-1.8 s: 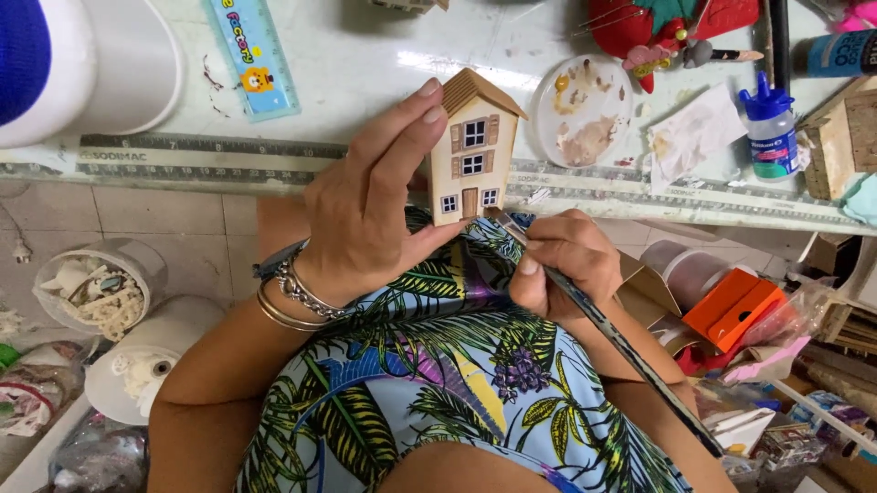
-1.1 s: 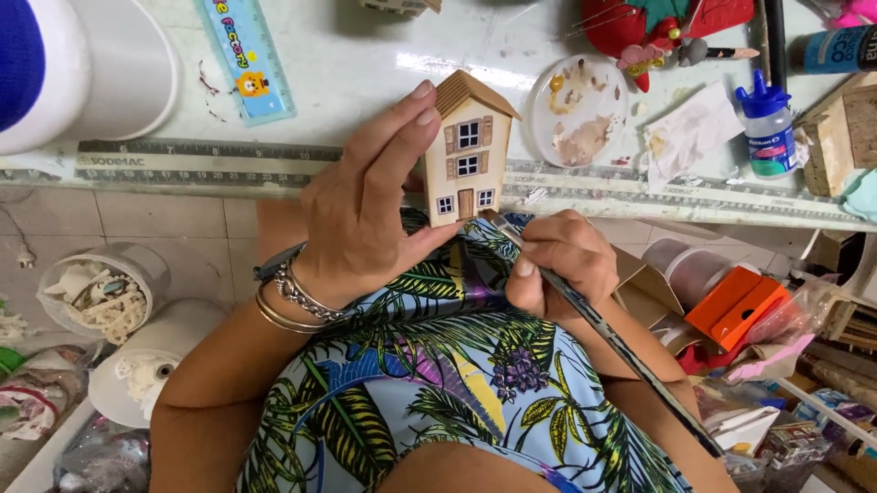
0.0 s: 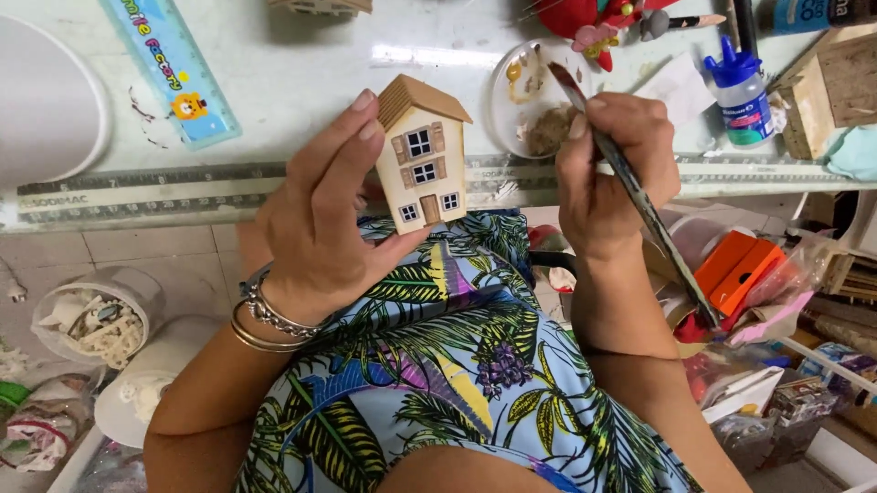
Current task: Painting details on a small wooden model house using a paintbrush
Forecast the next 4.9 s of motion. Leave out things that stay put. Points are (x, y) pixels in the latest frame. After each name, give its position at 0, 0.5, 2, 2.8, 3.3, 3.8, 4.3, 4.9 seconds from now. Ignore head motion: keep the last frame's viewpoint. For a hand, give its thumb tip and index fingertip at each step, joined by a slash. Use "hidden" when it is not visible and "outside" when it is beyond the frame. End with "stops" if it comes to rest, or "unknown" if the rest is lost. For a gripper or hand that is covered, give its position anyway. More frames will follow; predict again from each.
small wooden model house: (422, 156) (421, 157) (422, 156) (420, 157) (406, 148) (399, 147) (388, 167) (370, 179)
long dark paintbrush: (632, 189) (619, 182) (581, 329) (589, 345) (548, 291) (583, 291) (496, 255) (544, 278)
left hand: (439, 184)/(369, 140) (448, 191)/(368, 140) (447, 190)/(368, 138) (449, 192)/(366, 144) (429, 181)/(345, 134) (435, 190)/(343, 132) (433, 217)/(340, 147) (439, 212)/(334, 153)
right hand: (587, 119)/(595, 114) (570, 116)/(581, 109) (493, 265)/(491, 258) (514, 271)/(531, 274) (516, 265)/(533, 259) (542, 249)/(548, 237) (401, 275)/(489, 186) (508, 248)/(508, 212)

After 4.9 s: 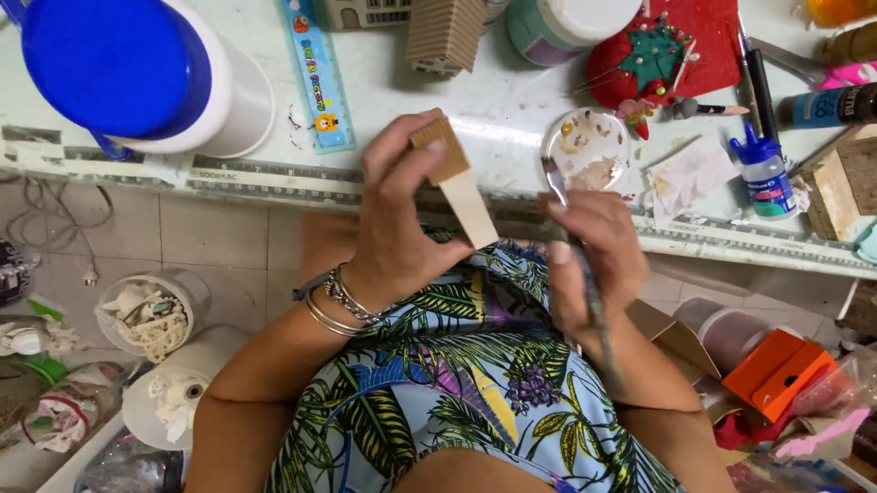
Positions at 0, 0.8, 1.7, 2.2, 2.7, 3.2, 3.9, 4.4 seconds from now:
small wooden model house: (455, 181) (484, 179) (488, 181) (487, 181) (487, 180) (487, 182) (484, 175) (477, 177)
long dark paintbrush: (582, 271) (582, 294) (594, 299) (687, 302) hidden hidden (716, 230) (654, 221)
left hand: (498, 220)/(442, 151) (502, 214)/(479, 156) (512, 219)/(484, 151) (506, 223)/(482, 151) (506, 245)/(477, 120) (501, 251)/(481, 131) (502, 240)/(480, 126) (495, 239)/(476, 127)
right hand: (555, 245)/(559, 216) (535, 245)/(552, 243) (538, 247)/(550, 240) (643, 239)/(657, 249) unknown

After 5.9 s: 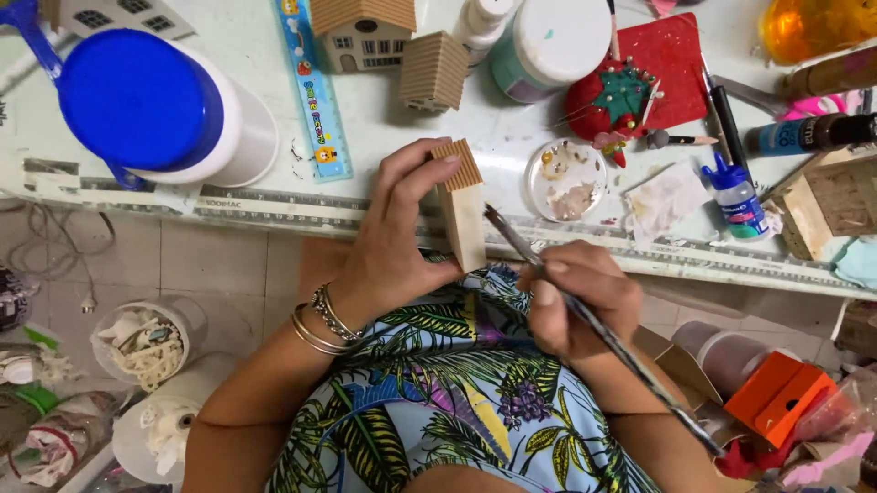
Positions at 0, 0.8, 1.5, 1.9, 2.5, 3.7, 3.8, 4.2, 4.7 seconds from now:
long dark paintbrush: (598, 326) (577, 320) (571, 326) (597, 328) (645, 354) (646, 225) (640, 223) (638, 223) (614, 334)
right hand: (543, 284)/(534, 281) (521, 273)/(536, 262) (515, 285)/(525, 269) (519, 281)/(523, 270) (571, 297)/(565, 297) (611, 188)/(611, 185) (607, 187)/(606, 184) (604, 188)/(604, 184) (564, 286)/(557, 287)

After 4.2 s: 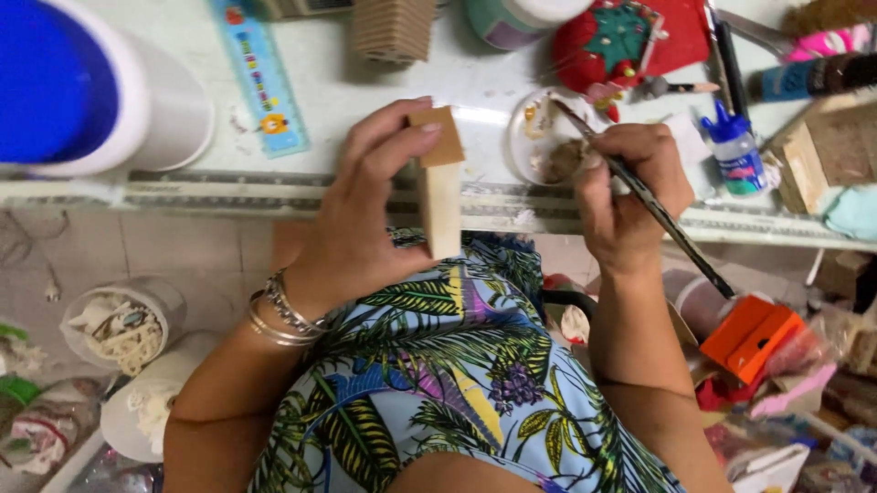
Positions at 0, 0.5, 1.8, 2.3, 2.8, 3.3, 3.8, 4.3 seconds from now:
small wooden model house: (440, 182) (440, 184) (438, 187) (436, 187) (436, 184) (438, 181) (439, 202) (449, 201)
long dark paintbrush: (639, 192) (613, 320) (559, 313) (606, 283) (614, 296) (609, 314) (683, 250) (669, 190)
left hand: (461, 242)/(432, 136) (464, 243)/(434, 133) (459, 232)/(431, 133) (458, 233)/(432, 134) (463, 233)/(431, 136) (466, 232)/(430, 135) (483, 264)/(413, 135) (456, 240)/(428, 140)
right hand: (600, 153)/(601, 148) (557, 269)/(550, 269) (490, 258)/(502, 241) (514, 238)/(522, 228) (506, 261)/(509, 255) (504, 283)/(506, 285) (625, 210)/(636, 206) (626, 152)/(632, 148)

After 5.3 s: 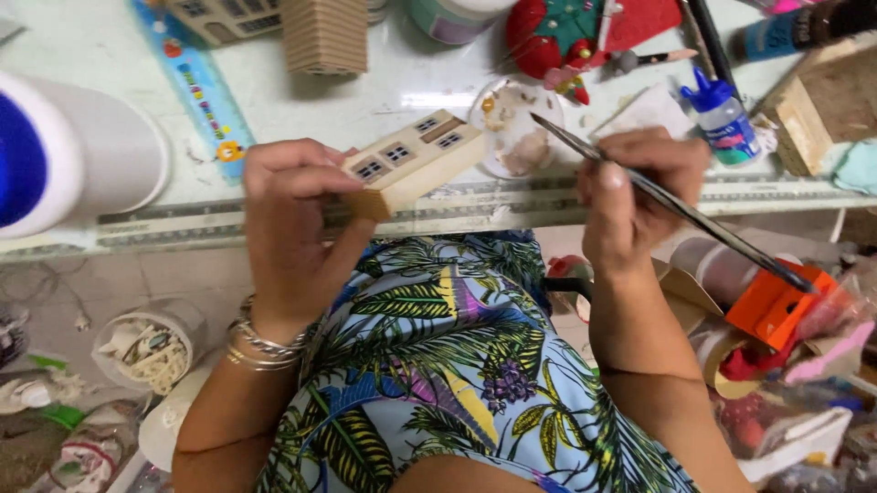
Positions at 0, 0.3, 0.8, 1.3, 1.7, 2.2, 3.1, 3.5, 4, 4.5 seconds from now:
small wooden model house: (414, 162) (421, 144) stops
long dark paintbrush: (666, 200) (588, 263) (543, 273) (553, 266) (556, 265) (578, 249) (584, 206) (601, 218) (589, 226) (588, 228)
left hand: (365, 205)/(348, 179) (389, 197)/(372, 190) (398, 194)/(381, 194) stops
right hand: (605, 164)/(616, 162) (545, 237)/(551, 234) (479, 248)/(480, 238) (488, 244)/(490, 234) (491, 242)/(491, 233) (516, 213)/(509, 210) (534, 162)/(539, 162) (549, 171)/(554, 169) (535, 189)/(549, 187) (535, 192)/(540, 196)

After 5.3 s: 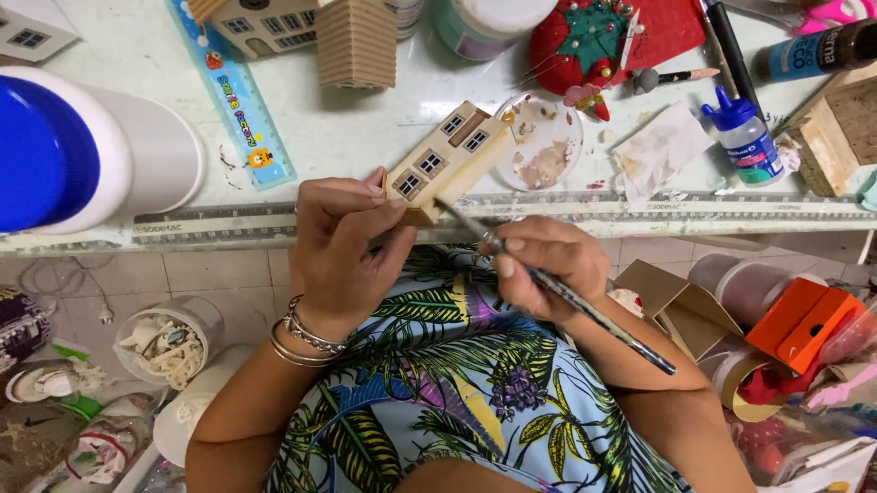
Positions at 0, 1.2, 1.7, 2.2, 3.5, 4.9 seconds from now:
small wooden model house: (447, 160) (450, 161) (449, 160) (447, 162) (447, 163) (442, 206)
long dark paintbrush: (551, 283) (612, 204) (612, 207) (608, 237) (575, 269) (563, 247)
left hand: (415, 205)/(403, 205) (419, 208)/(404, 205) (417, 208)/(403, 205) (413, 209)/(402, 207) (417, 212)/(405, 205) (433, 268)/(392, 194)
right hand: (505, 255)/(499, 253) (576, 156)/(583, 153) (573, 163)/(581, 158) (564, 199)/(570, 191) (528, 242)/(519, 244) (523, 244)/(528, 245)

